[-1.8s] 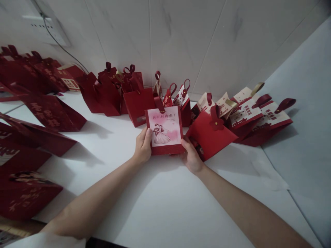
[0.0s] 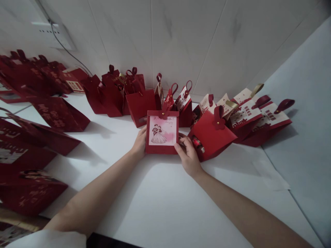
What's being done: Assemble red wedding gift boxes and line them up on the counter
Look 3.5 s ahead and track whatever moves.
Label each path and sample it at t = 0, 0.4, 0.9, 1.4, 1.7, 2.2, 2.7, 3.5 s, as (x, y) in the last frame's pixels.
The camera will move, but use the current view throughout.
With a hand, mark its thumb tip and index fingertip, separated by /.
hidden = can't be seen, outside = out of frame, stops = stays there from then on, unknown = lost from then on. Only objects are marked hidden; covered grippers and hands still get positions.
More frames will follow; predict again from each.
red gift box with pink wedding picture: (162, 132) (164, 135) (172, 138) (169, 142) (161, 128) (161, 144) (161, 150) (167, 153)
left hand: (155, 127)/(157, 125) (158, 131)/(159, 129) (163, 137)/(167, 137) (161, 138)/(165, 139) (143, 117)/(161, 123) (158, 135)/(155, 131) (154, 127)/(158, 132) (161, 132)/(164, 135)
right hand: (176, 144)/(177, 146) (179, 143)/(175, 142) (184, 142)/(180, 137) (180, 147)/(180, 139) (180, 153)/(182, 142) (187, 148)/(188, 137) (161, 132)/(155, 114) (169, 130)/(161, 116)

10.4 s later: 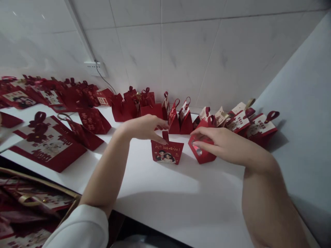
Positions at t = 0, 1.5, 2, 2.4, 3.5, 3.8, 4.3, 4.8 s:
red gift box with cartoon bride and groom: (167, 152) (170, 145) stops
left hand: (166, 141)/(169, 131) (170, 133)/(166, 135) (172, 138)/(168, 137) (172, 134)/(169, 135) (166, 133)/(168, 136) (166, 135)/(168, 137) (165, 136)/(169, 135) (170, 137)/(170, 138)
right hand: (195, 141)/(190, 138) (179, 130)/(170, 134) (172, 128)/(176, 130) (173, 126)/(176, 126) (176, 133)/(173, 133) (176, 135)/(176, 136) (177, 137)/(175, 135) (174, 137)/(174, 138)

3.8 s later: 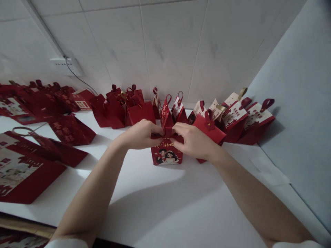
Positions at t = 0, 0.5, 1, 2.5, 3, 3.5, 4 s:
red gift box with cartoon bride and groom: (167, 151) (168, 151) (168, 152) (163, 134) stops
left hand: (161, 140)/(164, 142) (161, 142)/(164, 139) (167, 142)/(166, 143) (149, 129)/(156, 132) stops
right hand: (173, 138)/(173, 140) (175, 141)/(172, 138) (171, 142)/(171, 142) (171, 133)/(169, 131) stops

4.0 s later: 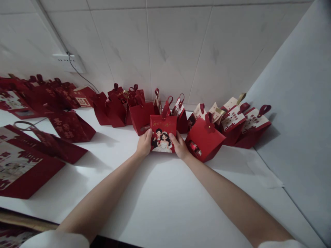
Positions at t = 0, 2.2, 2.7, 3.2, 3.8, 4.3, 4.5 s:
left hand: (150, 129)/(156, 132) (151, 129)/(156, 133) (152, 129)/(155, 125) unknown
right hand: (171, 134)/(169, 132) (171, 134)/(169, 130) (172, 137)/(161, 136) (166, 146)/(163, 128) stops

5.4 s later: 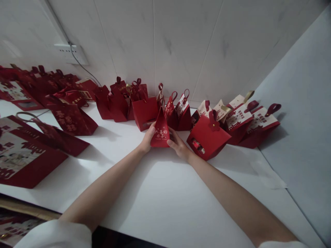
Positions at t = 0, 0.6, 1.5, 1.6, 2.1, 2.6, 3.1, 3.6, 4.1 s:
right hand: (168, 141)/(165, 125) (175, 132)/(172, 123) (178, 129)/(173, 126) stops

